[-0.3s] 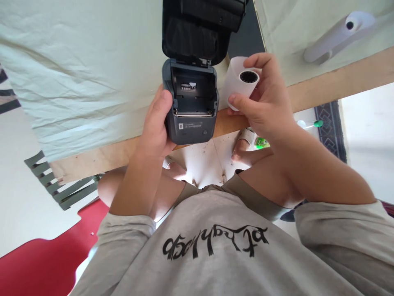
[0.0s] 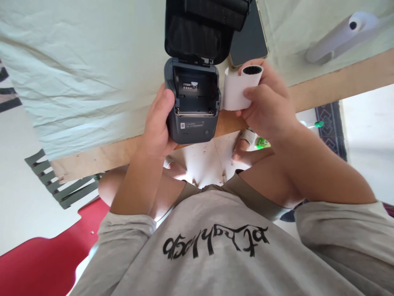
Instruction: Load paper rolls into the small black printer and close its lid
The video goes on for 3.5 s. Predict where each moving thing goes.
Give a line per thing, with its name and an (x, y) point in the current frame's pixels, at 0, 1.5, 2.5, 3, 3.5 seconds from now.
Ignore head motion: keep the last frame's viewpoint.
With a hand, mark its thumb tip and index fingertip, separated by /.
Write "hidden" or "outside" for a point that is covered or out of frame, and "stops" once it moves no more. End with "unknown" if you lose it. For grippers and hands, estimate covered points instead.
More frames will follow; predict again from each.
white paper roll with wide black core: (243, 87) (222, 80) (193, 106) (197, 110) (199, 132)
left hand: (168, 85)/(188, 80) (170, 84)/(195, 86) (194, 115)/(179, 80) (197, 122)/(182, 79) (191, 124)/(179, 76)
right hand: (240, 90)/(241, 77) (227, 101)/(213, 64) (203, 128)/(205, 121) (244, 74)/(249, 6) (203, 120)/(201, 63)

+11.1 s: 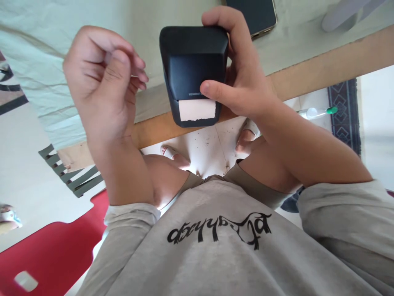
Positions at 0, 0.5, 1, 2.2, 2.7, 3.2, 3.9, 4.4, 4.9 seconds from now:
small black printer: (193, 76) (169, 55) (170, 71) (183, 78) (187, 81) stops
white paper roll with wide black core: (197, 109) (178, 95) (169, 95) (180, 74) (246, 32) outside outside stops
white paper roll with narrow core: (345, 13) (345, 13) (345, 13) (345, 13) (345, 13) (345, 13) (345, 13) outside hidden
right hand: (210, 90)/(205, 22) (184, 75)/outside (180, 93)/(175, 23) (194, 81)/(192, 75) unknown

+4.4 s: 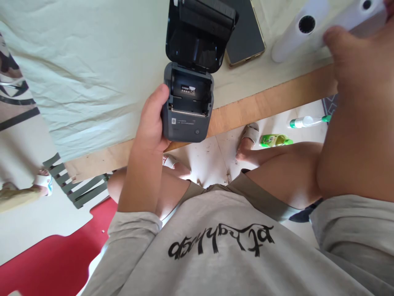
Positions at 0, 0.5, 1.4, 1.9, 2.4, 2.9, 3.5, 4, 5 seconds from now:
white paper roll with narrow core: (313, 34) hidden (183, 105) (189, 108) (187, 126) stops
black smartphone: (246, 33) (246, 33) (246, 33) (246, 33) (246, 33) (227, 11) (222, 40) (231, 49) (231, 48)

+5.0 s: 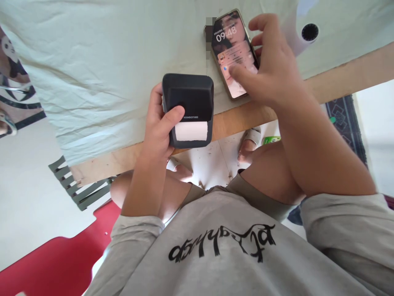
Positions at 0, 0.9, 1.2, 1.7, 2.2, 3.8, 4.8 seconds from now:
small black printer: (189, 110) (189, 109) (189, 108) (188, 108) (190, 101) (196, 108) (195, 107)
white paper roll with wide black core: (300, 36) (300, 36) (300, 36) (300, 36) (300, 36) (300, 36) (298, 44)
white paper roll with narrow core: (191, 131) (191, 129) (191, 128) (189, 129) (192, 109) (367, 18) (338, 34)
black smartphone: (233, 54) (229, 27) (241, 18) stops
left hand: (183, 106)/(174, 87) (164, 94)/(177, 83) (162, 93)/(177, 84) (160, 92)/(173, 84) (169, 96)/(176, 77) (174, 95)/(186, 84) (177, 96)/(186, 83)
right hand: (237, 73)/(245, 31) (224, 48)/(218, 26) (196, 117)/(185, 88) (194, 120)/(184, 86) (215, 75)/(205, 80) (332, 38)/(349, 13) (276, 68)/(303, 1)

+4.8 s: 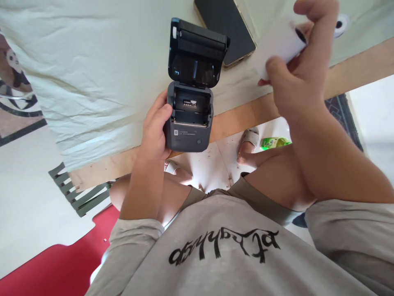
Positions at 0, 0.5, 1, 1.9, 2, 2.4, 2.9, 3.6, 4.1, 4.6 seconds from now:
small black printer: (190, 111) (190, 111) (189, 112) (187, 112) (187, 112) (183, 112) (187, 113) (188, 115) (187, 112) (182, 110)
white paper roll with wide black core: (281, 51) (237, 85) (230, 80) (194, 104) (193, 101) (184, 113) (189, 119) (189, 137) (189, 137) (184, 130)
right hand: (266, 72)/(286, 12) (221, 94)/(231, 63) (227, 89)/(230, 49) (206, 110)/(189, 92) (204, 108)/(189, 93) (191, 116)/(195, 119) unknown

